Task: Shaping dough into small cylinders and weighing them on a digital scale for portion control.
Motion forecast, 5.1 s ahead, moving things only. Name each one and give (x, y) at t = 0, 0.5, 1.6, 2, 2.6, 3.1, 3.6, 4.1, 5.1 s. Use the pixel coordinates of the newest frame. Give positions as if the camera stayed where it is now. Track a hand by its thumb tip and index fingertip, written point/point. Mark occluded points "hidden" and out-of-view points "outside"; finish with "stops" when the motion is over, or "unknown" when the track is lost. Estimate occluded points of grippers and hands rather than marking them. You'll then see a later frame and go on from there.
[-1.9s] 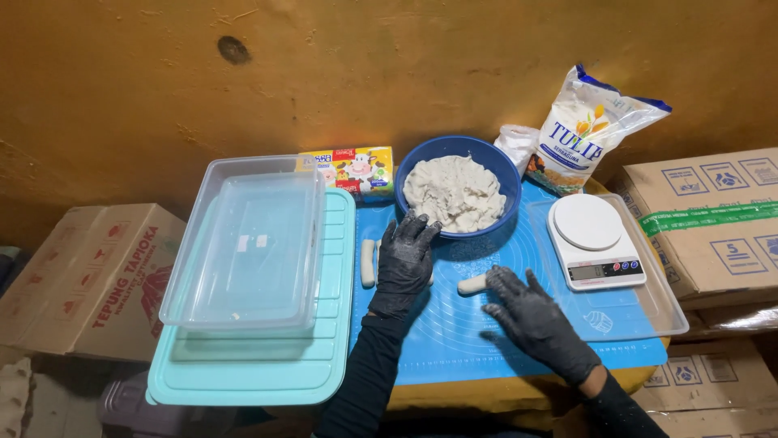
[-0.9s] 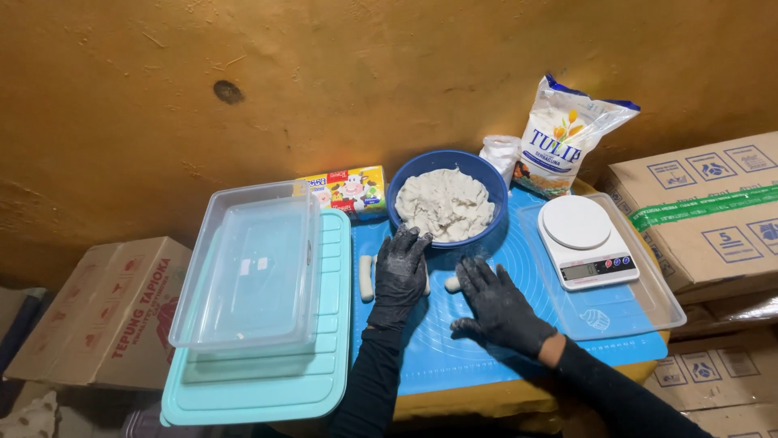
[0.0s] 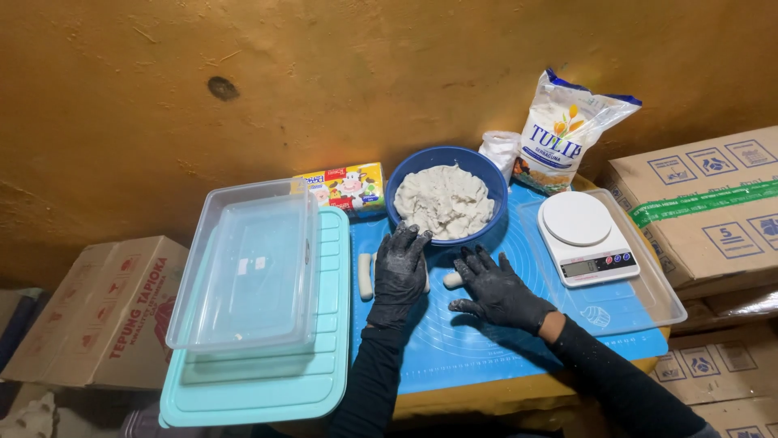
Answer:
white dough cylinder: (466, 276) (476, 304) (473, 298) (465, 275) (463, 272) (470, 300) (460, 275) (465, 310) (559, 238)
right hand: (448, 311)/(457, 262) (481, 347)/(481, 304) (463, 358)/(477, 302) (444, 311)/(464, 258) (437, 308)/(461, 257) (501, 329)/(488, 302) (442, 318)/(451, 262) (479, 308)/(473, 283) (553, 241)/(554, 224)

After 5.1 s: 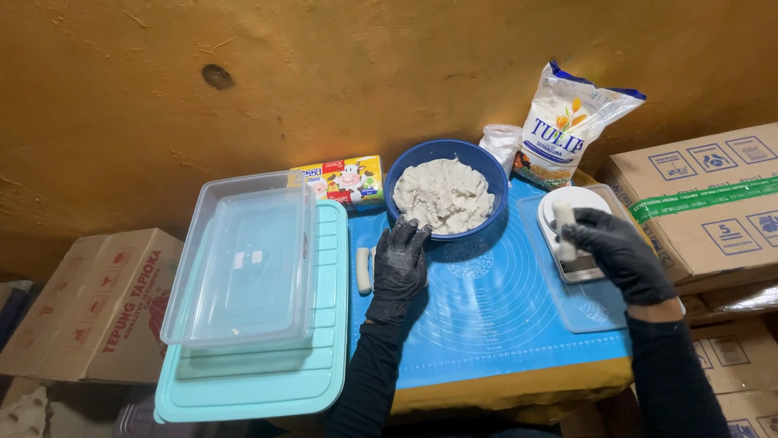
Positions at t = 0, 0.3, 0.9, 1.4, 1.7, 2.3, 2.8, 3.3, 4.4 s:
white dough cylinder: (565, 230) (586, 205) (573, 200) (575, 206) (575, 206) (576, 206) (574, 201) (578, 200) (414, 264)
left hand: (421, 250)/(432, 227) (421, 250)/(432, 227) (422, 250)/(433, 227) (419, 250)/(428, 228) (418, 249)/(428, 228) (416, 246)/(425, 222) (372, 243)/(374, 219) (371, 250)/(369, 225) (424, 265)/(409, 241)
right hand: (559, 233)/(559, 217) (574, 203)/(590, 193) (560, 202)/(579, 190) (647, 165)/(650, 179) (650, 170)/(654, 181) (580, 194)/(599, 189) (558, 201)/(582, 199) (564, 198)/(583, 196) (435, 275)/(427, 251)

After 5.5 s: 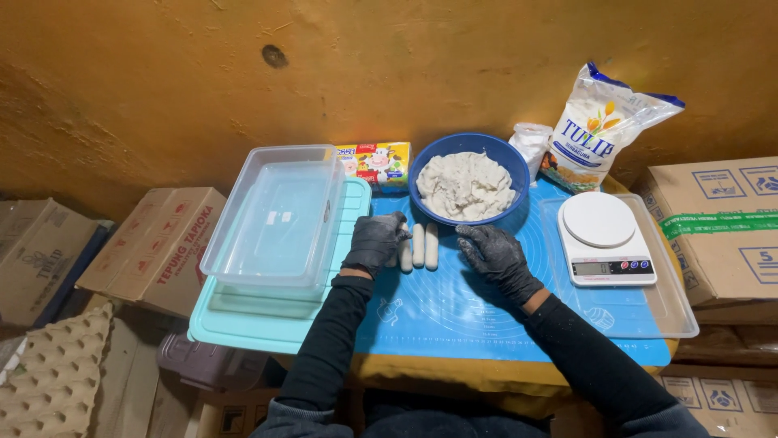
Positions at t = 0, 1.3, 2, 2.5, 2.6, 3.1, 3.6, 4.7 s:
left hand: (408, 231)/(407, 222) (451, 263)/(426, 234) (492, 316)/(505, 292) (445, 329)/(451, 303) (435, 325)/(435, 299) (426, 313)/(410, 283) (425, 310)/(406, 277) (420, 306)/(403, 275)
right hand: (459, 243)/(458, 232) (452, 248)/(452, 240) (559, 137)/(561, 134) (548, 125)/(541, 130) (546, 129)/(542, 131) (542, 131)/(543, 131) (551, 128)/(545, 127) (397, 191)/(397, 193)

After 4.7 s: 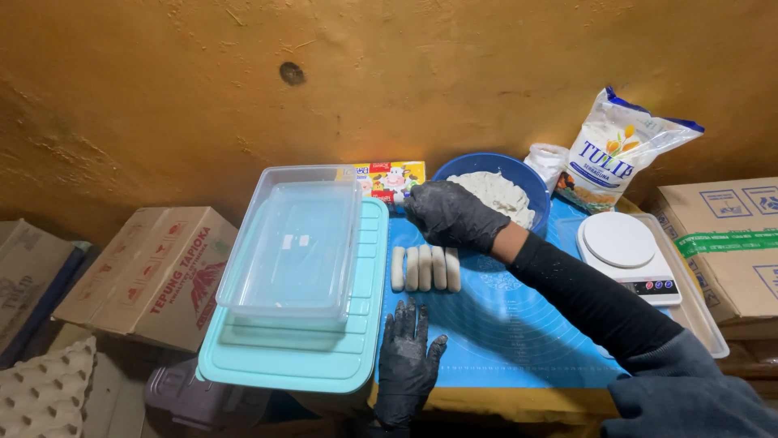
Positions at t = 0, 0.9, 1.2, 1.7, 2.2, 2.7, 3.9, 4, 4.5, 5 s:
left hand: (444, 337)/(423, 304) (442, 338)/(423, 305) (442, 338)/(423, 305) (443, 338)/(424, 306) (442, 338)/(423, 306) (443, 339)/(423, 306) (438, 275)/(423, 250) (437, 276)/(426, 253) (446, 321)/(430, 295) (442, 276)/(427, 252)
right hand: (420, 217)/(419, 219) (392, 229)/(411, 230) (438, 235)/(431, 240) (443, 235)/(437, 236) (421, 214)/(402, 216) (461, 244)/(453, 246) (433, 282)/(429, 253) (433, 283)/(428, 255) (440, 322)/(431, 292) (439, 279)/(427, 251)

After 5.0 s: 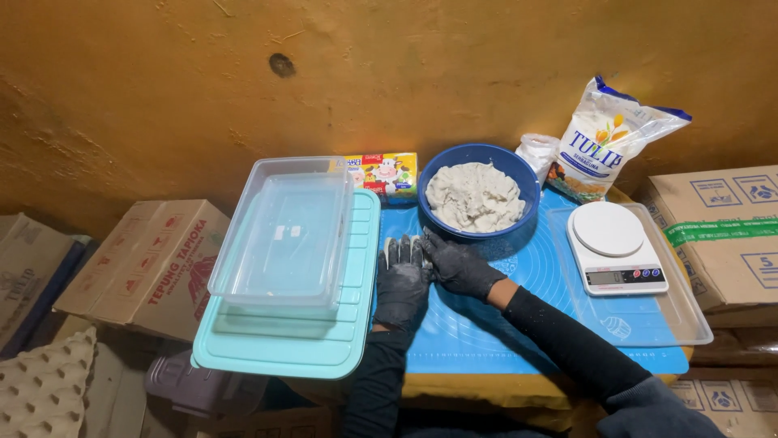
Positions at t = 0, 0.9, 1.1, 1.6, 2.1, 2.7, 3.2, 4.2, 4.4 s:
left hand: (434, 263)/(419, 240) (424, 294)/(404, 262) (435, 309)/(411, 281) (418, 268)/(410, 246) (436, 273)/(422, 239) (437, 297)/(430, 268) (436, 257)/(428, 232) (420, 229)/(413, 233) (402, 238)/(400, 239)
right hand: (430, 266)/(419, 239) (414, 281)/(402, 257) (421, 294)/(407, 287) (414, 275)/(409, 252) (431, 265)/(419, 250) (436, 305)/(429, 276) (438, 261)/(428, 235) (467, 269)/(492, 282) (474, 260)/(486, 260)

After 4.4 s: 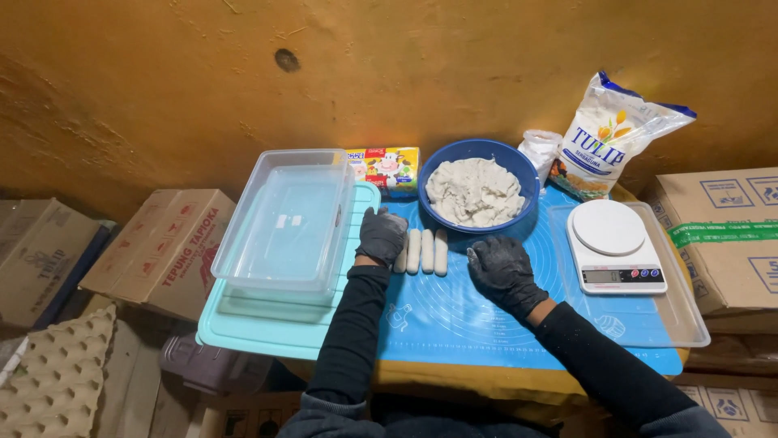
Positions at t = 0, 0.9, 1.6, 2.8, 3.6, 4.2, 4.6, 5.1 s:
white dough cylinder: hidden hidden hidden (322, 189) (269, 188) (258, 196) (273, 190) (275, 186)
left hand: (401, 232)/(399, 232) (390, 234)/(393, 233) (388, 236)/(392, 236) (328, 192)/(332, 178) (269, 176)/(275, 166) (269, 178)/(269, 173) (288, 155)/(284, 158) (275, 207)/(284, 181)
right hand: (466, 255)/(479, 255) (489, 239)/(501, 203) (488, 239)/(490, 207) (488, 242)/(490, 208) (489, 239)/(490, 206) stops

